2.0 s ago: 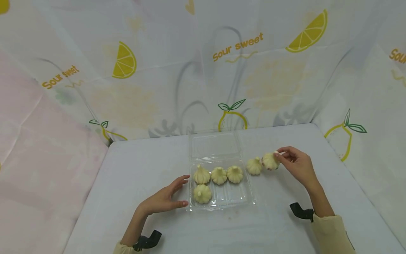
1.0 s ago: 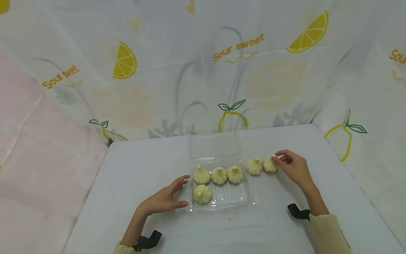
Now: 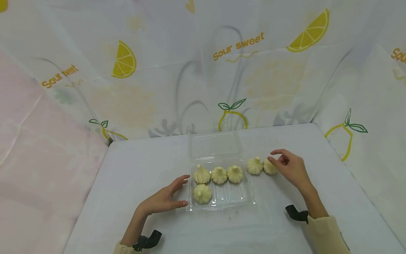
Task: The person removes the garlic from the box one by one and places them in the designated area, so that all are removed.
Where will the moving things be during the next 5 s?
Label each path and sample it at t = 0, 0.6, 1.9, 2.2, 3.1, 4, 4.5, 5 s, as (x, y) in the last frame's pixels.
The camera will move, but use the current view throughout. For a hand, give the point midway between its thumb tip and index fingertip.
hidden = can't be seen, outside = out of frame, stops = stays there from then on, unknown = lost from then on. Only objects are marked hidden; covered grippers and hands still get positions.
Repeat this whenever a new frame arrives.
right hand: (266, 158) (255, 162) (233, 176) (227, 179) (214, 188) (204, 193) (199, 196) (196, 197)

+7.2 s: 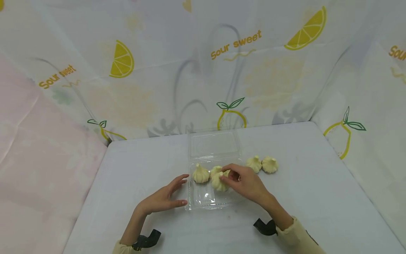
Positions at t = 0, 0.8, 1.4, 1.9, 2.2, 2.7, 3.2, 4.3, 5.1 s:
white garlic bulb: (220, 181) (246, 163) (265, 153) (278, 150) (282, 152) (287, 156) (287, 160) (287, 165) (287, 165)
right hand: (216, 177) (246, 159) (268, 147) (280, 144) (284, 146) (287, 150) (287, 154) (278, 153) (258, 158)

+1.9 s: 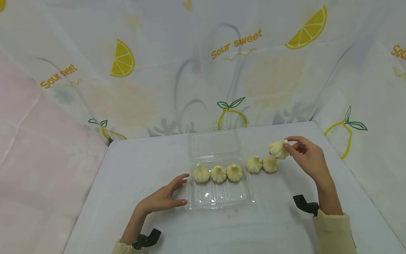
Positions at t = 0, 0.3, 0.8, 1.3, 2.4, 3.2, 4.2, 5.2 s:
white garlic bulb: (278, 150) (283, 152) (288, 156) (287, 159) (288, 165) stops
right hand: (281, 144) (285, 146) (288, 150) (287, 153) (279, 153) (259, 157) (239, 165) (230, 169)

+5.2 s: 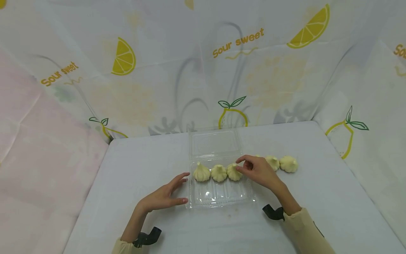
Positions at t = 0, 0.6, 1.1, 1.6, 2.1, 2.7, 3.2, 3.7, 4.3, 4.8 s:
white garlic bulb: (235, 172) (235, 173) (235, 174) (236, 172) (239, 169) (249, 166) (257, 167) (261, 171) (262, 176) (262, 178)
right hand: (231, 168) (230, 170) (231, 170) (233, 168) (238, 165) (248, 161) (257, 162) (261, 166) (259, 170) (258, 173)

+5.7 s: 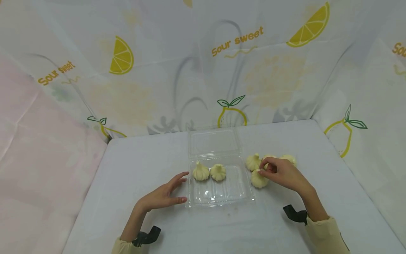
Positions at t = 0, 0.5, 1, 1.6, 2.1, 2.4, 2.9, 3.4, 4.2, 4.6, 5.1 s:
right hand: (256, 173) (253, 171) (247, 168) (237, 169) (230, 169) (227, 169) (222, 166) (217, 167) stops

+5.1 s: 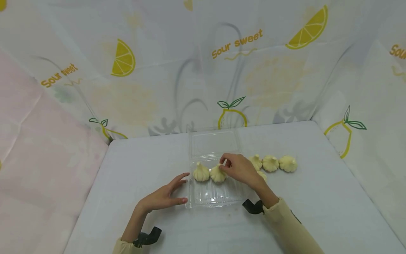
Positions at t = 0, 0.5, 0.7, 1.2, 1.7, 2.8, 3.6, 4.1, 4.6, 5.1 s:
white garlic bulb: (218, 174) (220, 173) (223, 171) (232, 169) (242, 167) (261, 164) (271, 165) (274, 169) (276, 172) (276, 175)
right hand: (215, 167) (219, 167) (222, 165) (232, 163) (243, 161) (264, 157) (273, 160) (276, 163) (276, 165) (276, 167)

